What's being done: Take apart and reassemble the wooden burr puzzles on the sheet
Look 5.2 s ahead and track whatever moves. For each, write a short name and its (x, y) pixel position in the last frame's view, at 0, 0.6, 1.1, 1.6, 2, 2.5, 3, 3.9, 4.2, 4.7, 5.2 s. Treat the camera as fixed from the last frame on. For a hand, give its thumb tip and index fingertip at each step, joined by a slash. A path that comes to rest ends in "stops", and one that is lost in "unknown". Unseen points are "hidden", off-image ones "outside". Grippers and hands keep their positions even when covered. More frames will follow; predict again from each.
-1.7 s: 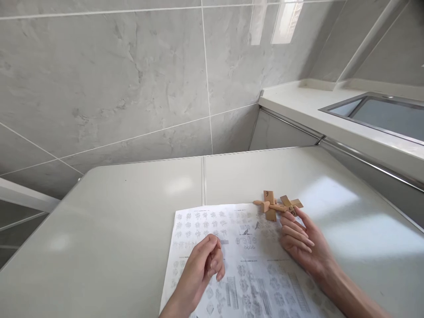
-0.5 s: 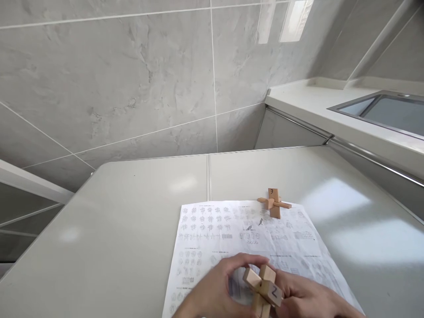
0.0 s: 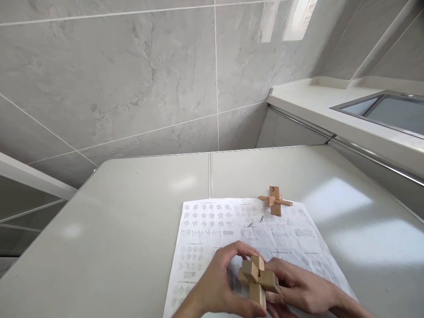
light wooden notched puzzle bar: (257, 283) (255, 281) (254, 277) (255, 271) (253, 267) (260, 274) (233, 243) (251, 259) (249, 256) (247, 242) (249, 251)
light wooden notched puzzle bar: (264, 280) (261, 278) (259, 274) (258, 265) (256, 260) (264, 267) (248, 254) hidden hidden hidden hidden
light wooden numbered puzzle bar: (252, 272) (250, 273) (249, 269) (248, 262) (246, 256) (251, 258) (233, 234) (251, 257) (251, 254) (253, 252) (262, 231)
left hand: outside/(261, 266) outside/(255, 262) outside/(251, 260) (272, 305)/(246, 255) (272, 294)/(244, 256) outside/(261, 247) (236, 261)/(234, 226) (267, 296)/(253, 239) (263, 285)/(249, 235) (256, 269)/(247, 241) (260, 270)/(245, 239)
right hand: (264, 302)/(271, 315) (253, 294)/(266, 297) (253, 287)/(268, 291) (254, 264)/(254, 275) (253, 264)/(257, 275) (275, 268)/(243, 247) (258, 266)/(244, 236) (262, 263)/(255, 269) (262, 260)/(253, 262) (264, 253)/(257, 249) (269, 238)/(268, 236)

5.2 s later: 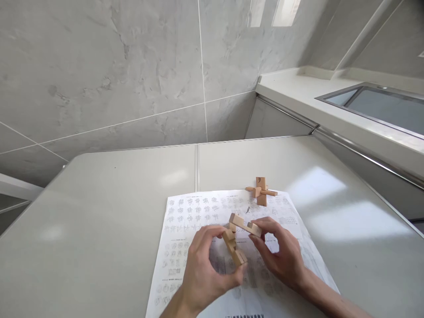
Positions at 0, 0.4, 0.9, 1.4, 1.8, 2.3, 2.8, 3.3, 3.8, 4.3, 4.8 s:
light wooden notched puzzle bar: (233, 246) (217, 229) (222, 238) (223, 244) (217, 252) (199, 235) (168, 218) (175, 215) (166, 217) stops
light wooden notched puzzle bar: hidden (233, 236) (233, 236) (230, 240) (223, 246) (204, 230) (173, 213) (179, 211) (172, 213) stops
light wooden numbered puzzle bar: (246, 225) (255, 235) (246, 240) (237, 240) (230, 246) (211, 227) (179, 210) (183, 209) (178, 207) stops
brown notched puzzle slat marked 3: (261, 192) (261, 192) (261, 192) (261, 192) (261, 192) (261, 192) (261, 192) (261, 192) (261, 192) (258, 192) (244, 218)
brown notched puzzle slat marked 1: (264, 193) (264, 193) (264, 193) (264, 193) (264, 193) (264, 193) (264, 193) (264, 193) (264, 193) (260, 193) (245, 224)
brown slotted puzzle slat marked 2: (257, 192) (257, 192) (257, 192) (257, 192) (257, 192) (257, 192) (257, 192) (257, 192) (257, 192) (255, 193) (242, 221)
left hand: (244, 264)/(230, 235) (222, 240)/(213, 217) (225, 251)/(223, 224) (233, 259)/(230, 220) (233, 256)/(230, 223) (215, 232)/(208, 207) (185, 212)/(174, 197) (189, 215)/(179, 196) (218, 248)/(217, 257) (221, 250)/(219, 262) (230, 251)/(224, 234)
right hand: (253, 232)/(252, 230) (250, 219)/(256, 235) (243, 227)/(245, 228) (241, 234)/(234, 227) (238, 246)/(227, 238) (242, 242)/(230, 235) (242, 244)/(231, 238) (241, 244)/(231, 242) (261, 210)/(255, 204) (270, 195)/(264, 194) (257, 211)/(263, 231)

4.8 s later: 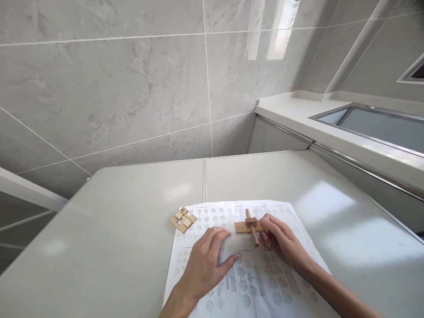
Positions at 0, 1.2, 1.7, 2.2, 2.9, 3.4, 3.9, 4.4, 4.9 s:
brown notched puzzle slat marked 3: (251, 223) (236, 244) (238, 246) (242, 249) (239, 252) (238, 253) (241, 253) (230, 243) (231, 241)
brown notched puzzle slat marked 1: (252, 229) (239, 248) (240, 247) (240, 241) (236, 234) (235, 234) (239, 235) (255, 234) (249, 240)
brown slotted puzzle slat marked 2: (249, 227) (241, 245) (237, 246) (236, 247) (235, 244) (235, 244) (240, 245) (228, 235) (228, 233)
left hand: (239, 254)/(234, 238) (251, 275)/(238, 227) (248, 274)/(238, 225) (252, 274)/(238, 223) (247, 273)/(226, 217) (250, 272)/(230, 221) (253, 276)/(235, 223) (239, 259)/(224, 217) (243, 260)/(223, 217)
right hand: (263, 217)/(269, 236) (246, 236)/(242, 242) (244, 237)/(242, 244) (252, 237)/(244, 245) (253, 245)/(246, 242) (253, 245)/(245, 241) (250, 271)/(243, 229) (255, 252)/(249, 220) (248, 261)/(241, 219)

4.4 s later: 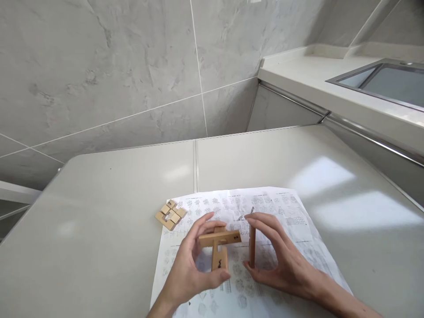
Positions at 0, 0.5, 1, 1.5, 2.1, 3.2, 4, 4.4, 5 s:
brown notched puzzle slat marked 3: (220, 254) (222, 251) (228, 257) (237, 266) (242, 275) (242, 284) (219, 249) stops
brown notched puzzle slat marked 1: (252, 245) (244, 244) (242, 243) (238, 238) (238, 238) (238, 238) (238, 238) (238, 238) (236, 242)
brown slotted puzzle slat marked 2: (219, 238) (219, 236) (225, 241) (234, 242) (237, 244) (238, 243) (265, 238) (259, 242) (251, 243)
left hand: (232, 276)/(215, 214) (237, 276)/(214, 215) (244, 286)/(220, 219) (254, 306)/(225, 225) outside/(233, 237) (229, 264)/(250, 252) (221, 247)/(220, 224) (222, 244)/(220, 226) (243, 262)/(222, 226)
right hand: (251, 255)/(245, 222) (242, 258)/(236, 216) (244, 250)/(236, 234) (250, 244)/(243, 245) (249, 243)/(243, 245) (248, 246)/(244, 247) (263, 212)/(256, 219) (255, 220)/(248, 225) (251, 231)/(241, 227)

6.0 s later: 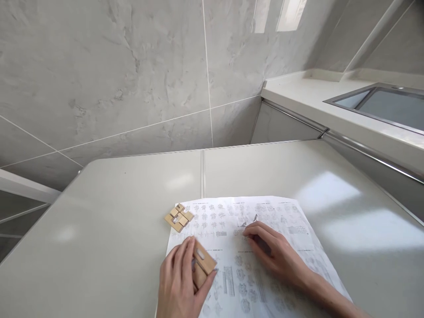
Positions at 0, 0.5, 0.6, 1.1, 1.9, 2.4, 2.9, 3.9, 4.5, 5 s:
brown notched puzzle slat marked 3: (194, 281) (175, 275) (172, 271) stops
brown notched puzzle slat marked 1: (199, 270) (179, 261) stops
brown slotted puzzle slat marked 2: (203, 257) (184, 247) stops
left hand: (211, 268)/(195, 237) (186, 249)/(168, 230) (163, 236)/(155, 223) (160, 203)/(160, 201) (162, 202)/(162, 201) (163, 201)/(162, 200) (164, 202)/(163, 200) (163, 204)/(165, 202) (191, 220)/(182, 200) (188, 218)/(180, 200)
right hand: (253, 238)/(244, 240) (252, 240)/(244, 242) (252, 240)/(244, 242) (251, 238)/(243, 242) (252, 238)/(245, 241) (256, 231)/(246, 230) (261, 225)/(251, 220) (258, 229)/(250, 206) stops

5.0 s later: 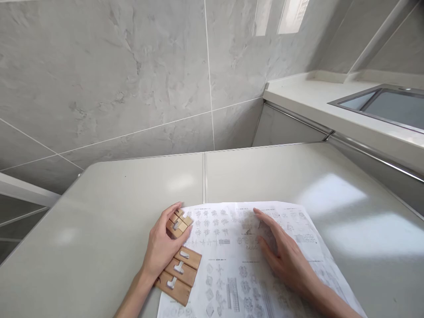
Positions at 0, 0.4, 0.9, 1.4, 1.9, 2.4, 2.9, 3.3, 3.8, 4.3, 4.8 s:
light wooden notched puzzle bar: (174, 229) (169, 228) (238, 264) (247, 251) (233, 242) (236, 242) (238, 245) (241, 246) (244, 248) (250, 255) (254, 259)
light wooden notched puzzle bar: (179, 223) (175, 222) (247, 260) (263, 248) (253, 234) (254, 239) (254, 239) hidden hidden hidden hidden
light wooden numbered puzzle bar: (184, 217) (180, 217) (255, 257) (268, 240) (259, 239) (280, 231) (268, 242) (254, 243) (255, 248) (249, 253) (252, 253)
left hand: (190, 225)/(181, 206) (185, 223)/(174, 204) (252, 274)/(257, 233) (269, 276)/(247, 231) (249, 253)/(231, 222) (250, 251)/(232, 224) (252, 256)/(234, 227) (257, 260)/(238, 228) (262, 263)/(244, 229) (264, 276)/(249, 234) (269, 285)/(259, 241)
right hand: (263, 238)/(255, 214) (262, 237)/(255, 215) (258, 249)/(238, 236) (262, 241)/(247, 242) (260, 239)/(252, 238) (271, 232)/(270, 246) (271, 243)/(263, 247) (264, 246)/(259, 257) (260, 251)/(251, 249) (260, 251)/(256, 254) (260, 246)/(257, 252)

